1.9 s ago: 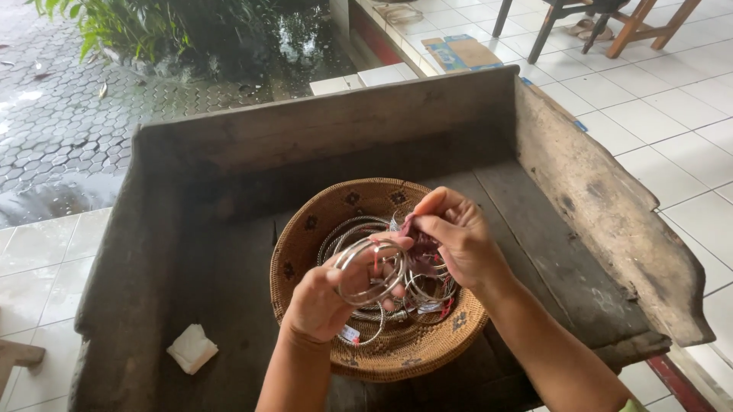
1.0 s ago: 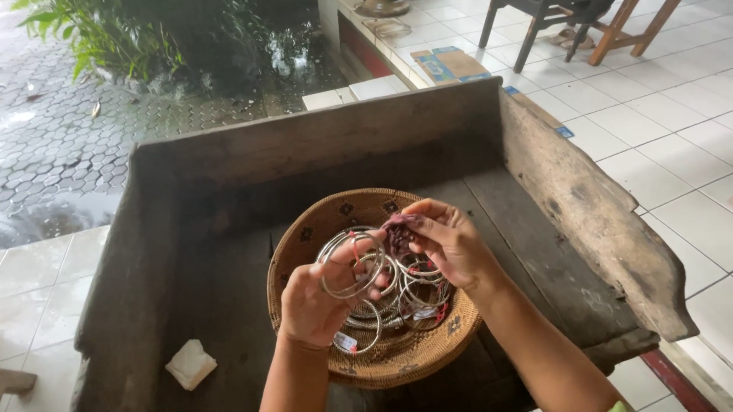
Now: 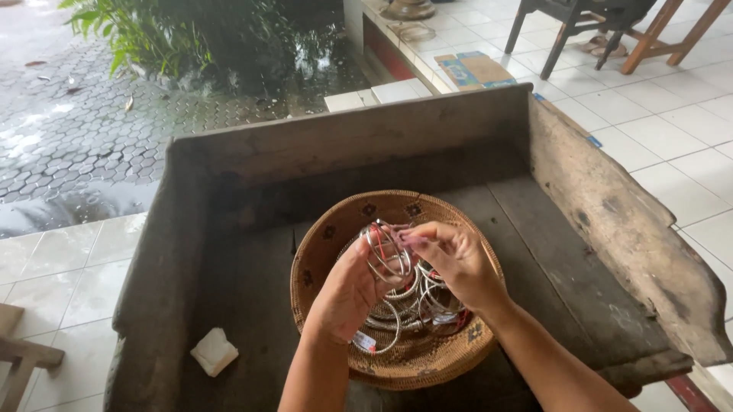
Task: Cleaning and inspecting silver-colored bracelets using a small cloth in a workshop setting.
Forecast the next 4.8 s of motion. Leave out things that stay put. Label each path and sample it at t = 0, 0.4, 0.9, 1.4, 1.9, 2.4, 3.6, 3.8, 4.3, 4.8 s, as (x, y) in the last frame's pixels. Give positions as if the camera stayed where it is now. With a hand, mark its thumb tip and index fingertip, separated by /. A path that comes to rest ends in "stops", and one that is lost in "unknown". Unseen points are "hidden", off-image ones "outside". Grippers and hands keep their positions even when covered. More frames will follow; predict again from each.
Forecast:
silver double-band bracelet: (387, 251) (398, 261) (404, 275) (428, 270) (426, 260) (423, 272) (426, 276) (428, 274) (414, 276) (426, 264)
small maroon polishing cloth: (410, 240) (412, 240) (406, 254) (429, 247) (430, 227) (424, 244) (422, 250) (426, 245) (416, 251) (428, 236)
left hand: (367, 242)/(397, 230) (404, 279)/(407, 230) (401, 268)/(422, 260) (438, 298)/(414, 232) (416, 282)/(397, 216) (424, 279)/(427, 239) (439, 298)/(430, 245) (447, 312)/(422, 234) (425, 285)/(430, 254) (444, 307)/(410, 221)
right hand: (411, 249)/(402, 250) (406, 253)/(401, 231) (414, 247)/(413, 233) (418, 246)/(414, 238) (436, 238)/(435, 229) (424, 257)/(424, 247) (421, 272)/(424, 254) (430, 253)/(426, 244) (413, 271)/(414, 258) (432, 242)/(428, 234)

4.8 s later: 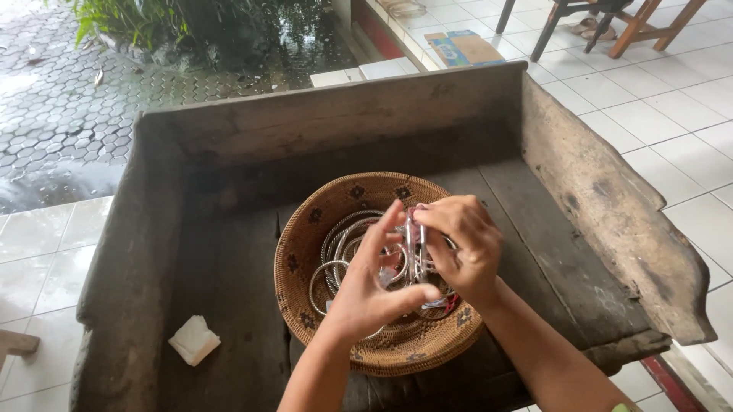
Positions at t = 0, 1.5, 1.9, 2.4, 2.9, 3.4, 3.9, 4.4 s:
silver double-band bracelet: (416, 250) (413, 255) (401, 259) (406, 253) (412, 251) (403, 263) (400, 253) (412, 256)
small maroon polishing cloth: (418, 220) (408, 219) (399, 250) (409, 229) (414, 229) (400, 249) (405, 233) (407, 233)
left hand: (434, 295)/(399, 204) (436, 292)/(409, 212) (418, 282)/(421, 238) (422, 275)/(417, 214) (426, 288)/(394, 196) (422, 286)/(414, 244) (413, 271)/(411, 225) (432, 299)/(409, 222)
right hand: (422, 226)/(418, 218) (409, 227)/(406, 220) (404, 261)/(403, 246) (407, 246)/(407, 231) (411, 224)/(409, 217) (409, 249)/(406, 239) (405, 258)/(412, 240) (409, 233)/(408, 222)

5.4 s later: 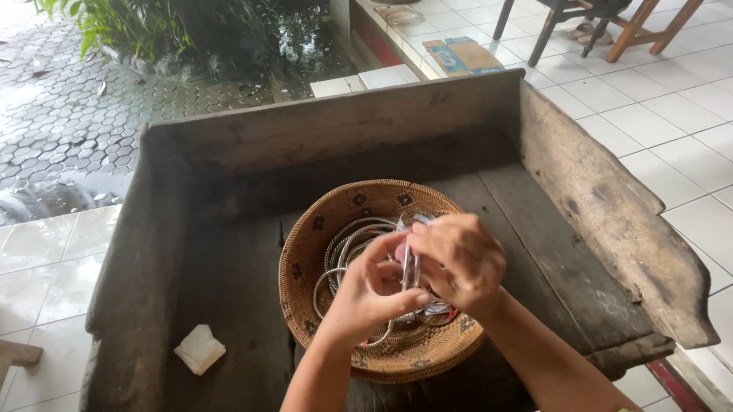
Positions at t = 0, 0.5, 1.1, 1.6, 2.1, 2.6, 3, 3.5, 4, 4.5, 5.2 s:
silver double-band bracelet: (410, 267) (408, 262) (406, 284) (390, 250) (393, 247) (402, 268) (388, 247) (386, 237) (397, 236) (396, 241) (327, 220)
small maroon polishing cloth: (403, 251) (403, 244) (402, 261) (414, 249) (404, 248) (404, 240) (398, 252) (409, 260) (424, 227) (442, 203) (409, 211)
left hand: (428, 300)/(419, 237) (423, 296)/(416, 236) (400, 265)/(420, 288) (411, 288)/(391, 214) (411, 281)/(388, 211) (409, 283)/(412, 237) (405, 276)/(381, 212) (367, 233)/(372, 217) (367, 243)/(382, 246) (374, 249)/(391, 245) (290, 234)/(309, 220)
right hand: (409, 256)/(412, 239) (408, 247)/(409, 232) (396, 265)/(399, 245) (413, 242)/(406, 254) (398, 243)/(402, 236) (403, 237)/(415, 241) (397, 265)/(397, 263) (411, 266)/(415, 267) (429, 217)/(434, 213) (450, 195)/(454, 192) (445, 213)/(439, 201)

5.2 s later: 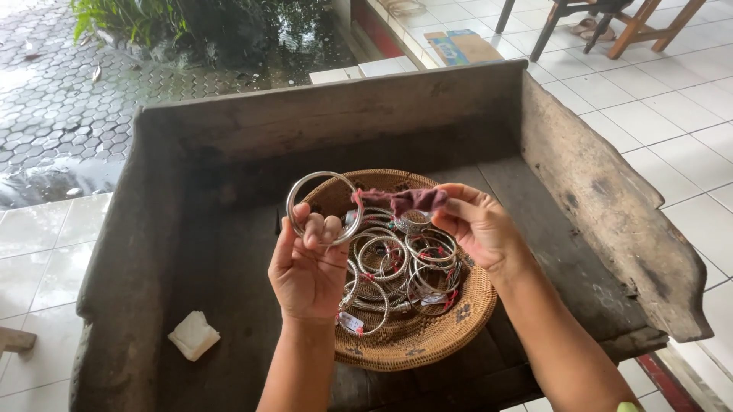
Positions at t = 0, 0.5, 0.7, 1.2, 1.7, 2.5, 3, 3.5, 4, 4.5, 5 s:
silver double-band bracelet: (324, 208) (359, 222) (382, 226) (414, 232) (399, 242) (393, 231) (402, 247) (405, 251) (403, 245) (413, 241) (404, 232)
small maroon polishing cloth: (407, 201) (453, 191) (447, 198) (402, 219) (406, 221) (405, 218) (405, 223) (395, 223) (399, 218) (402, 217) (397, 212)
left hand: (286, 222)/(305, 207) (314, 226)/(331, 235) (355, 233)/(368, 237) (412, 258)/(411, 269) (376, 233)/(389, 240) (387, 240)/(392, 249) (381, 237)/(392, 251) (407, 253)/(400, 260) (400, 255)/(404, 259) (418, 261)/(416, 267) (402, 250)/(415, 245)
right hand: (443, 204)/(438, 192) (474, 188)/(472, 180) (469, 195)/(468, 187) (415, 216)/(416, 215) (413, 219)/(416, 230) (406, 223)/(406, 216) (405, 230)/(412, 231) (404, 238)/(408, 231) (412, 222)/(421, 234) (408, 227)/(413, 214) (409, 214)/(412, 217)

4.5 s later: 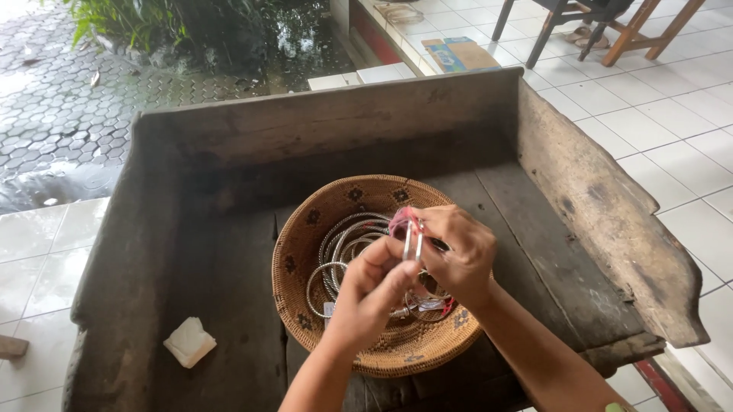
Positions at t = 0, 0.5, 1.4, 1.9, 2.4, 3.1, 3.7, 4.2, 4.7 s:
silver double-band bracelet: (412, 246) (403, 237) (410, 229) (412, 239) (414, 244) (385, 243) (411, 262) (399, 263) (398, 275)
small maroon polishing cloth: (401, 222) (396, 217) (397, 233) (421, 225) (428, 224) (421, 229) (415, 249) (408, 248) (408, 248)
left hand: (418, 267)/(416, 272) (401, 256)/(415, 250) (413, 270)/(415, 274) (401, 262)/(405, 270) (385, 245)/(381, 202) (413, 277)/(383, 208) (438, 293)/(417, 235) (426, 295)/(402, 228) (394, 271)/(415, 238)
right hand: (407, 232)/(412, 219) (408, 219)/(411, 222) (402, 238)/(403, 232) (429, 227)/(434, 223) (436, 226)/(442, 231) (433, 228)/(431, 227) (406, 245)/(414, 243) (405, 243)/(417, 248) (415, 247)/(426, 247)

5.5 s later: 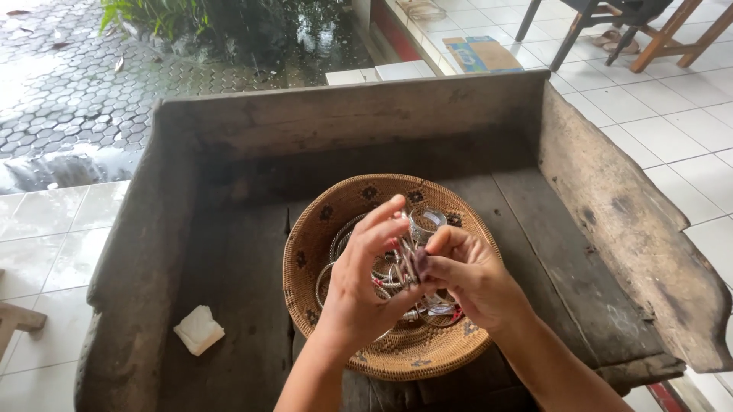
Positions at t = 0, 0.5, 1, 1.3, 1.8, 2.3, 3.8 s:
silver double-band bracelet: (407, 263) (442, 275) (433, 276) (414, 273) (411, 284) (416, 281) (404, 283)
small maroon polishing cloth: (419, 264) (428, 260) (436, 256) (422, 249) (419, 258) (433, 244) (414, 258)
left hand: (430, 284)/(406, 224) (411, 276)/(451, 258) (461, 308)/(430, 234) (448, 308)/(425, 237) (415, 287)/(429, 251) (421, 287)/(431, 249) (431, 313)/(424, 239)
right hand: (425, 261)/(430, 256) (418, 253)/(425, 254) (422, 252)/(438, 249) (432, 249)/(437, 248) (424, 254)/(433, 255) (443, 232)/(445, 237) (415, 253)/(429, 260)

